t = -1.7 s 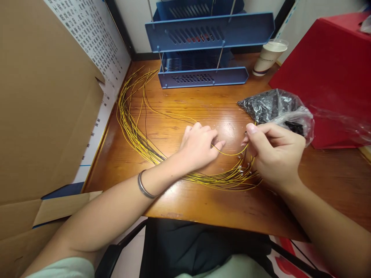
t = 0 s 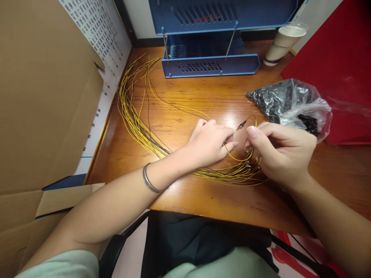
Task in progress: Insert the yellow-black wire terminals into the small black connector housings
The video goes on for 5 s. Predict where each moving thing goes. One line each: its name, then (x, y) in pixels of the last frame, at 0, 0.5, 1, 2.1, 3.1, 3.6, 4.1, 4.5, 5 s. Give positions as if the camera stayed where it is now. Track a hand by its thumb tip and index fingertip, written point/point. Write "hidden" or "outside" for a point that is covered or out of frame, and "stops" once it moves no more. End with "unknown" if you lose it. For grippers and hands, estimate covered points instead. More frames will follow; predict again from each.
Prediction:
left hand: (237, 142)/(226, 146) (237, 142)/(225, 146) (238, 145)/(226, 147) (241, 146)/(228, 147) (241, 150)/(232, 149) (243, 152)/(228, 152) (239, 152)/(227, 153) (243, 151)/(230, 151) (242, 152)/(228, 151)
right hand: (246, 132)/(248, 148) (245, 132)/(249, 147) (245, 132)/(249, 150) (242, 134)/(246, 151) (229, 142)/(236, 156) (232, 141)/(239, 156) (233, 139)/(238, 155) (234, 136)/(241, 153) (235, 135)/(242, 153)

